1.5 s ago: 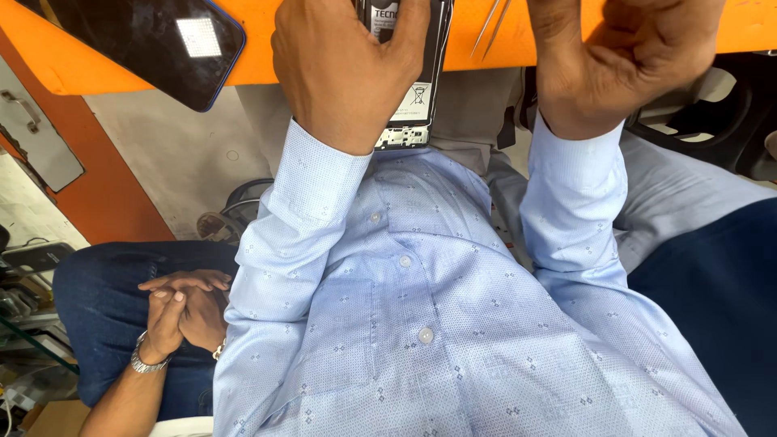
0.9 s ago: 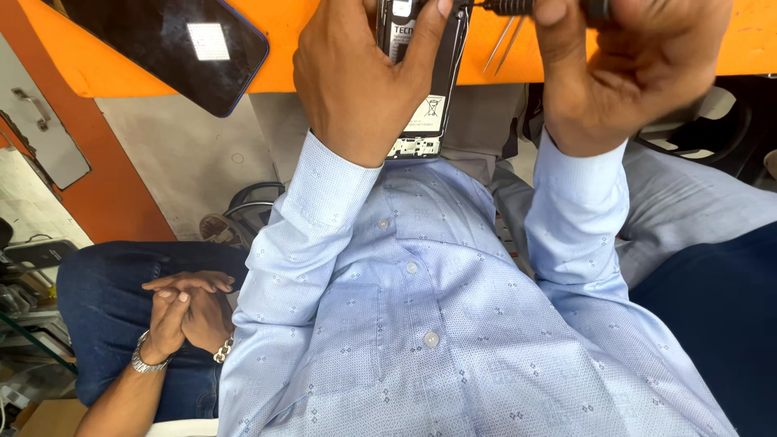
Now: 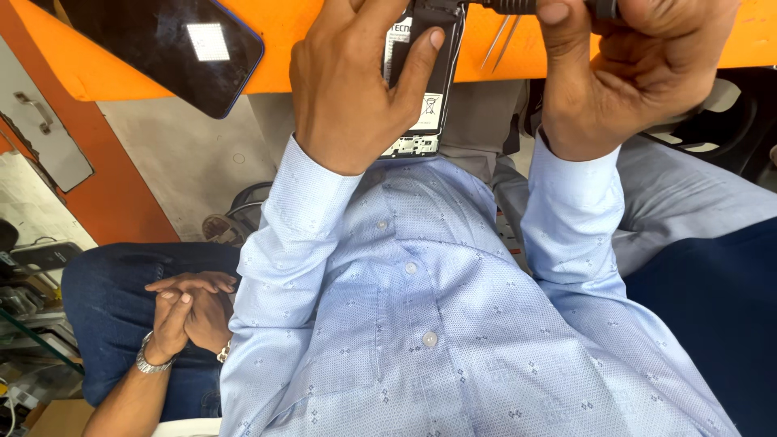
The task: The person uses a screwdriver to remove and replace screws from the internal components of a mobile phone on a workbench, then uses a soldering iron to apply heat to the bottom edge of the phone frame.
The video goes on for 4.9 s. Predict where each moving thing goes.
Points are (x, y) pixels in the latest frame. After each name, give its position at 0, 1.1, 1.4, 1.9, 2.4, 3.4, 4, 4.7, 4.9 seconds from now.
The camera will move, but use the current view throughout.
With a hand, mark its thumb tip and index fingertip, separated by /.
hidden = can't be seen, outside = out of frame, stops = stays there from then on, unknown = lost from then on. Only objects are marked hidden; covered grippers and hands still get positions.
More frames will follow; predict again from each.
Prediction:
opened Tecno phone frame: (420, 58) (415, 61) (416, 61) (442, 66) (490, 152) (408, 146) (449, 106) (455, 118) (450, 114)
dark precision screwdriver: (534, 6) (542, 6) (544, 7) (599, 74) (549, 192) (442, 184) (474, 130) (461, 141) (458, 132)
left hand: (427, 39)/outside (410, 38)/outside (410, 41)/(368, 5) (420, 101)/(386, 17) (456, 198)/(428, 126) (406, 121)/(382, 76) (414, 139)/(405, 94) (414, 136)/(410, 111) (409, 132)/(409, 108)
right hand: outside/(627, 11) outside outside (553, 48)/(582, 11) (516, 151)/(534, 123) (448, 162)/(467, 100) (490, 115)/(487, 92) (486, 111)/(489, 110) (481, 106)/(486, 100)

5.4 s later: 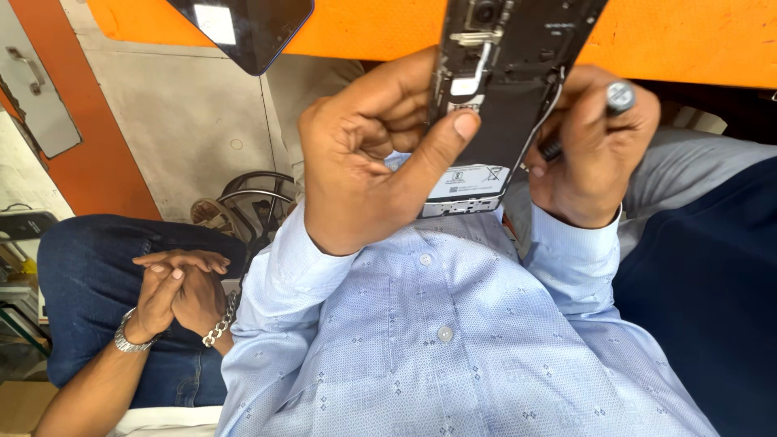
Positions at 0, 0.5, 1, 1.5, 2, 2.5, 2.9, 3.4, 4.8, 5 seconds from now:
opened Tecno phone frame: (500, 97) (484, 64) (439, 53) (423, 53) (417, 44) (468, 32) (405, 60) (479, 36) (503, 56) (498, 59)
dark precision screwdriver: (595, 119) (621, 147) outside outside outside outside outside hidden hidden hidden
left hand: (470, 121)/(462, 57) (455, 111)/(431, 39) (346, 35)/(500, 55) (331, 3)/(495, 2) outside (362, 74)/outside (309, 64)/(473, 27) (421, 134)/(488, 87) (459, 140)/(447, 76) (455, 136)/(447, 75)
right hand: (577, 106)/(549, 93) (516, 109)/(510, 99) outside (712, 11)/outside (459, 170)/(450, 154) (480, 164)/(486, 139) (445, 197)/(478, 175) (500, 141)/(497, 103) (540, 114)/(536, 69) (539, 116)/(538, 73)

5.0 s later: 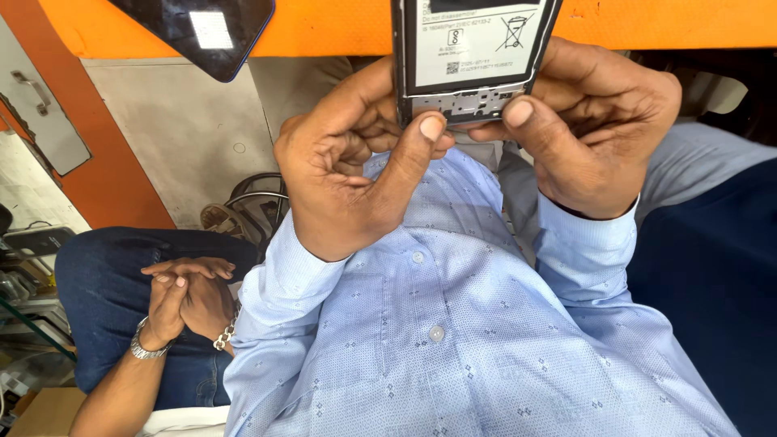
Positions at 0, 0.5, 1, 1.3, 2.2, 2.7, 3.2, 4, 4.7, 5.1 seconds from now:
opened Tecno phone frame: (471, 30) (482, 34) (510, 43) (528, 44) (501, 29) (504, 31) (515, 22) (443, 9) (436, 18) (426, 8)
left hand: (432, 116)/(418, 52) (429, 126)/(418, 62) (439, 133)/(425, 67) (426, 137)/(428, 87) (442, 141)/(428, 73) (438, 162)/(428, 85) (458, 124)/(462, 87) (372, 102)/(386, 80) (369, 104)/(356, 49) (388, 101)/(384, 64)
right hand: (521, 89)/(517, 43) (532, 107)/(524, 63) (540, 107)/(538, 86) (544, 107)/(542, 83) (570, 95)/(540, 45) (558, 98)/(529, 63) (538, 95)/(515, 68) outside outside outside

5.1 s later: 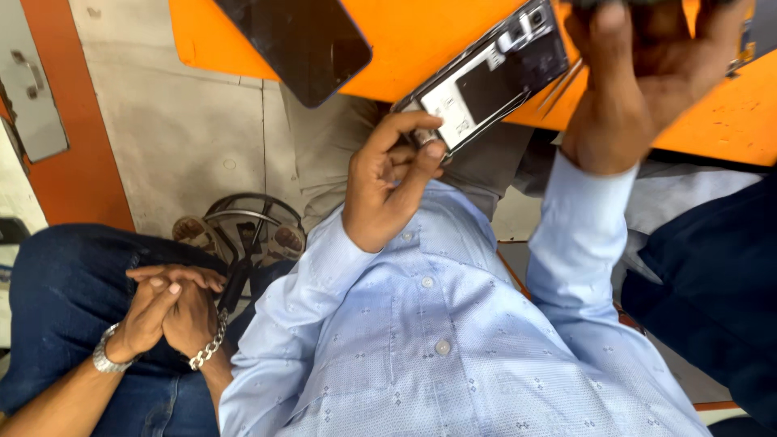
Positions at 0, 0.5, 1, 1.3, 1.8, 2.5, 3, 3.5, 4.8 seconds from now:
opened Tecno phone frame: (483, 83) (484, 88) (477, 91) (471, 92) (468, 95) (473, 103) (463, 105) (461, 107) (494, 88)
dark precision screwdriver: (631, 6) (557, 128) (550, 132) (540, 131) (542, 129) (538, 148) (523, 144) (518, 136) (483, 137)
left hand: (437, 147)/(436, 116) (458, 149)/(453, 131) (454, 147)/(450, 140) (449, 150)/(446, 140) (454, 152)/(445, 128) (431, 148)/(406, 82) (437, 147)/(406, 83) (438, 148)/(407, 83) (433, 137)/(422, 95)
right hand: (605, 15)/outside (534, 138)/(580, 120) (527, 140)/(576, 125) (517, 144)/(563, 123) (526, 143)/(567, 116) (506, 148)/(610, 153) (492, 146)/(597, 159) (491, 135)/(591, 153) (474, 136)/(515, 131)

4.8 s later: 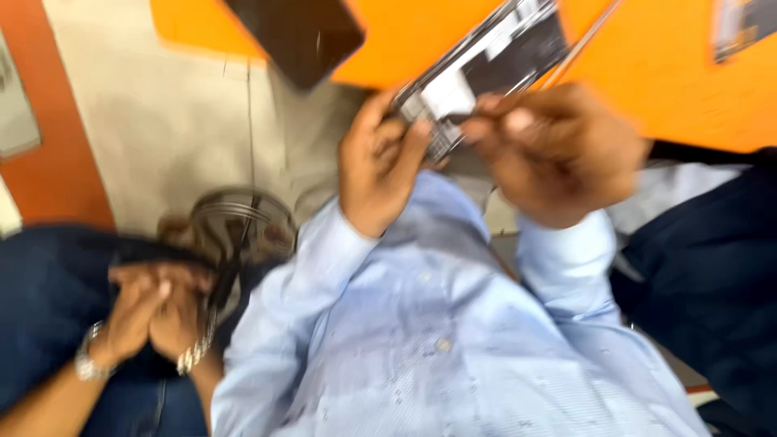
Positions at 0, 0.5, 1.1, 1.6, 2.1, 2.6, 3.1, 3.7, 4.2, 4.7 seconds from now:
opened Tecno phone frame: (483, 75) (406, 114) (470, 36) (480, 32) (487, 30) outside outside outside outside outside
dark precision screwdriver: (486, 115) hidden hidden hidden hidden outside stops
left hand: (423, 126)/(411, 83) (367, 175)/(357, 151) (412, 98)/(411, 69) (430, 82)/(426, 47) (436, 83)/(431, 48) (583, 56)/outside outside outside outside outside
right hand: (469, 121)/(511, 114) (436, 213)/(450, 204) (516, 140)/(532, 118) (478, 68)/(507, 30) outside outside (538, 68)/(520, 70) outside outside outside

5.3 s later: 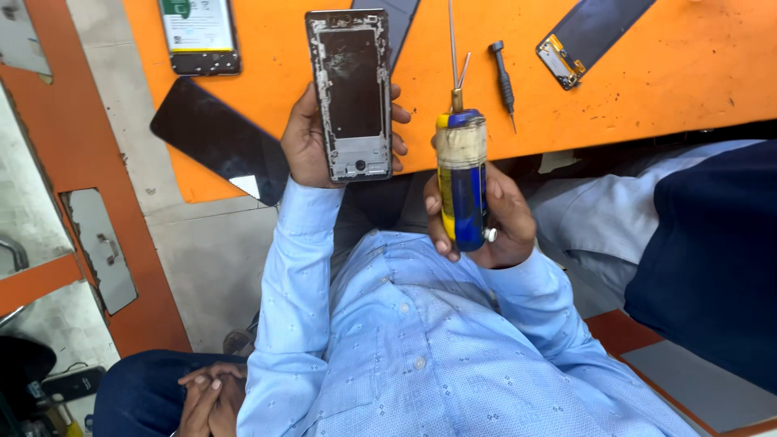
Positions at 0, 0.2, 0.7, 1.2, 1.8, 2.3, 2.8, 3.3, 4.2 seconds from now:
opened Tecno phone frame: (352, 95) (357, 93) (366, 113) (362, 117) (366, 105) (387, 118) (408, 120) (402, 137) (408, 137)
blue and yellow soldering tool: (463, 176) (483, 170) (503, 161) (486, 160) (485, 154) (478, 186) (455, 172) (448, 172) (448, 180)
left hand: (304, 84)/(382, 76) (308, 87)/(386, 80) (316, 98)/(381, 95) (316, 97)/(389, 89) (316, 88)/(389, 85) (341, 97)/(403, 109) (226, 327)/(253, 319) (219, 367)/(240, 359) (219, 361)/(239, 355)
right hand: (509, 185)/(445, 163) (500, 201)/(465, 156) (507, 195)/(494, 138) (489, 191)/(479, 142) (492, 181)/(474, 135) (476, 206)/(482, 170) (451, 186)/(461, 145) (445, 184)/(454, 145) (443, 191)/(453, 155)

